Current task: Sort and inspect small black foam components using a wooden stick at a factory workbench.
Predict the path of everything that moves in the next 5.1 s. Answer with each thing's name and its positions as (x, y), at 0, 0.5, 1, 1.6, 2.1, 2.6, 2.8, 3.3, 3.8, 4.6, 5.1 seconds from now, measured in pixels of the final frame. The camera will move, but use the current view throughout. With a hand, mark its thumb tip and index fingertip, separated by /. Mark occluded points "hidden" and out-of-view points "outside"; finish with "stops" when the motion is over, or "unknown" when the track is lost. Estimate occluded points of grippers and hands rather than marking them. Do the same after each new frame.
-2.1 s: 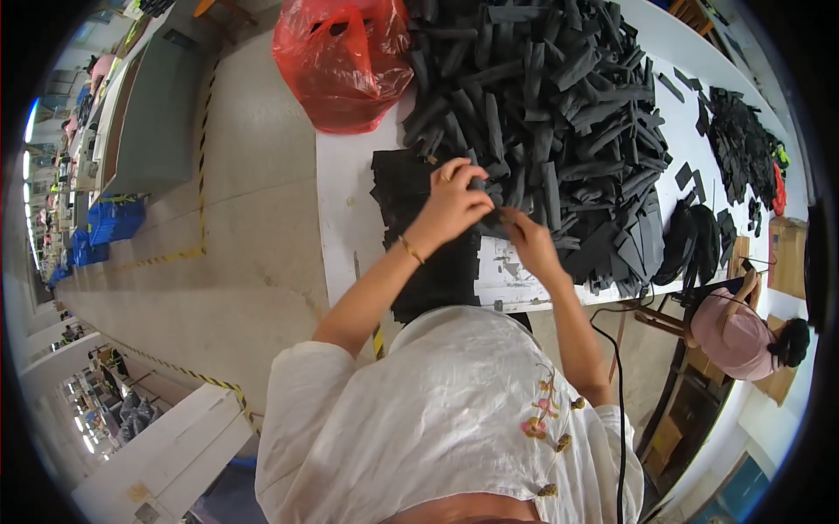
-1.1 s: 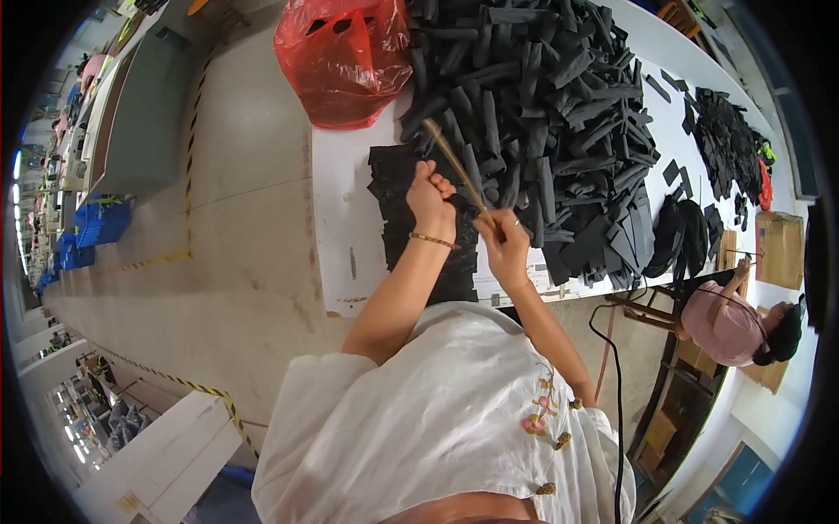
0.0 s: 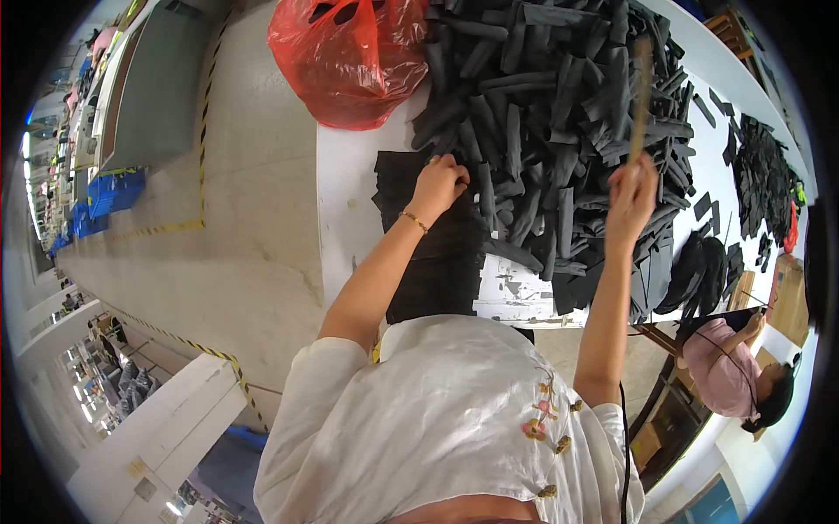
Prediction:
wooden stick: (640, 107) (514, 229) (464, 211) (495, 261) (532, 184) (694, 78) (579, 137) (505, 219) (456, 199) (500, 175) (652, 124)
black fabric sleeve: hidden (457, 191) (473, 243) (450, 232) (516, 240) (639, 141) hidden hidden hidden hidden hidden
black fabric sleeve: hidden hidden hidden hidden hidden hidden hidden (450, 188) (466, 234) (474, 231) (544, 190)
left hand: (464, 186)/(466, 177) (462, 193)/(464, 184) (463, 210)/(474, 218) (424, 172)/(435, 179) (509, 243)/(507, 260) (455, 174)/(454, 164) (451, 173)/(453, 168) (458, 186)/(464, 179) (452, 199)/(464, 205) (432, 176)/(449, 184) (504, 244)/(499, 270)
right hand: (630, 167)/(632, 153) (556, 267)/(555, 254) (486, 259)/(484, 256) (507, 310)/(516, 306) (530, 230)/(530, 230) (676, 108)/(675, 108) (594, 201)/(589, 195) (539, 254)/(542, 245) (485, 252)/(481, 240) (498, 240)/(498, 237) (610, 143)/(600, 149)

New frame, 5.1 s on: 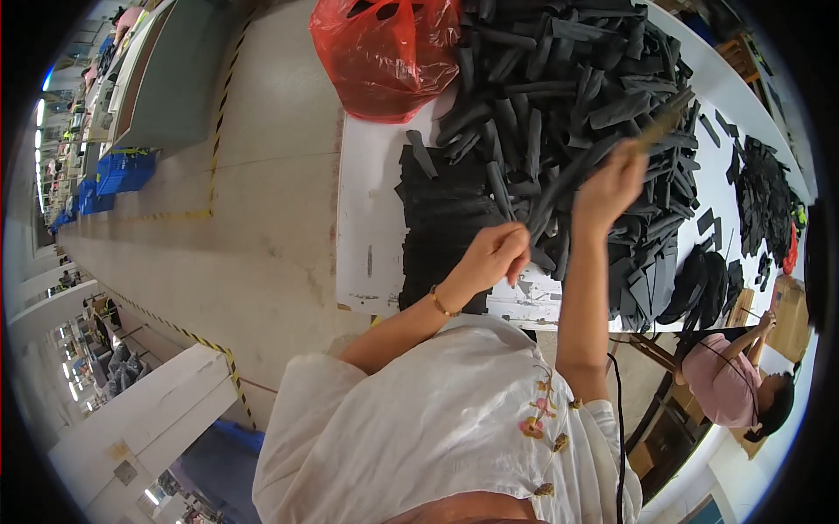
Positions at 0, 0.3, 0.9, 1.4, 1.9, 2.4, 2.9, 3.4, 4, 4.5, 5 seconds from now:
wooden stick: (661, 127) (725, 89) (682, 180) (531, 219) (480, 206) (512, 291) (569, 232) (523, 203) (585, 141) (582, 185) (605, 194)
black fabric sleeve: (564, 183) (676, 86) hidden hidden hidden hidden hidden hidden hidden hidden hidden
short dark gray fabric strip: (421, 153) (418, 146) (462, 140) (465, 139) (465, 139) (465, 139) hidden hidden hidden hidden hidden
black fabric sleeve: hidden hidden hidden (471, 176) (487, 225) (484, 228) (466, 204) (463, 157) (525, 224) (523, 268) (542, 285)
left hand: (525, 233)/(518, 259) (425, 152)/(416, 163) (471, 168)/(467, 160) (474, 173)/(476, 167) (479, 189)/(490, 190) (477, 177)/(484, 191) (450, 171)/(463, 179) (466, 150)/(458, 152) (521, 230)/(516, 213) (525, 263)/(524, 255) (536, 282)/(537, 279)
right hand: (624, 143)/(615, 149) (696, 98)/(690, 101) (651, 225)/(657, 222) (564, 262)/(567, 253) (505, 252)/(504, 245) (525, 337)/(529, 338) (558, 282)/(554, 286) (518, 249)/(521, 250) (536, 185)/(541, 193) (543, 245)/(546, 238) (562, 252)/(560, 252)

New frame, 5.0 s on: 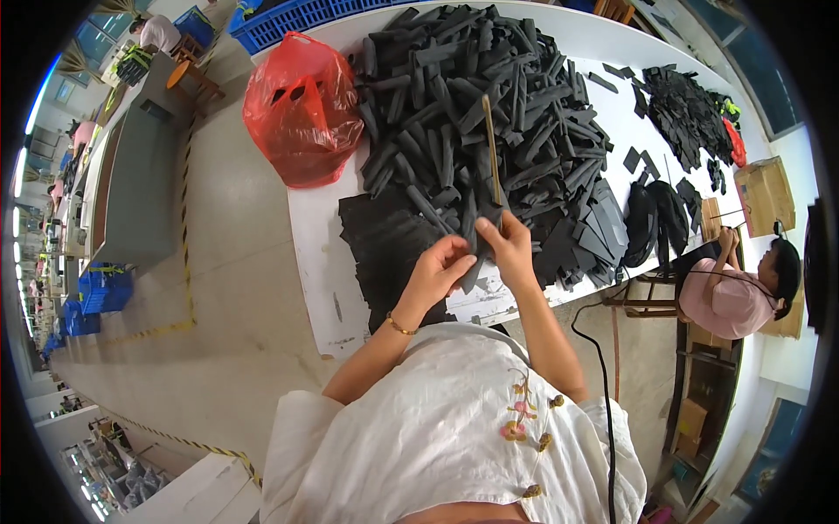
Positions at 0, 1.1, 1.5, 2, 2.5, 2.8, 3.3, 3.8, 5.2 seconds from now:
wooden stick: (494, 157) (510, 151) (504, 154) (583, 135) (474, 208) (451, 211) (427, 213) (442, 253) (511, 163)
black fabric sleeve: (477, 255) (482, 222) (478, 217) (567, 141) hidden hidden hidden hidden hidden
black fabric sleeve: hidden hidden hidden hidden hidden (397, 209) (441, 218) (407, 226) (468, 234)
left hand: (469, 255)/(472, 253) (472, 211)/(473, 218) (473, 221)/(478, 219) (412, 212)/(411, 202) (398, 212)/(394, 208) (398, 209)/(396, 203) (427, 192)/(407, 166) (387, 196)/(396, 199) (380, 183)/(403, 184)
right hand: (480, 219)/(481, 223) (493, 211)/(491, 218) (498, 204)/(491, 217) (561, 151)/(568, 158) (515, 228)/(515, 220) (497, 223)/(496, 216) (456, 234)/(457, 225) (471, 273)/(477, 274) (480, 231)/(477, 233)

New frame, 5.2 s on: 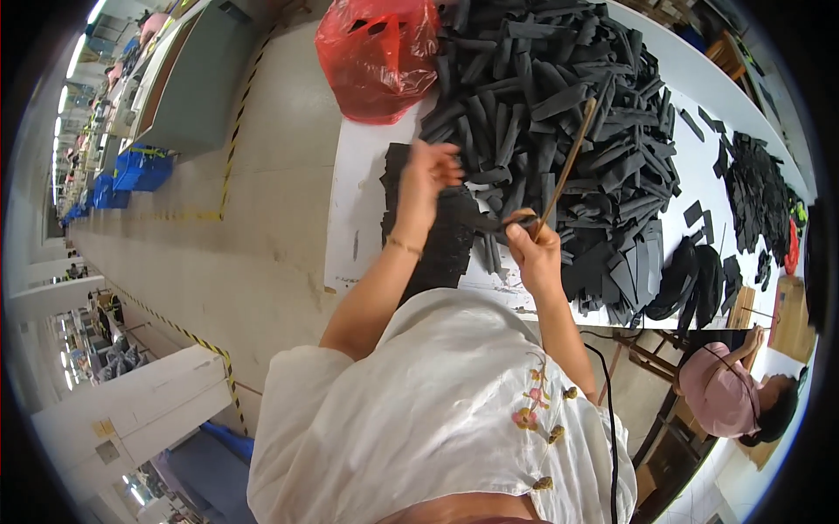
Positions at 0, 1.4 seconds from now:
wooden stick: (566, 168) (513, 180)
left hand: (427, 143)/(451, 151) (437, 169)/(432, 164)
right hand: (511, 225)/(507, 226) (546, 220)/(547, 212)

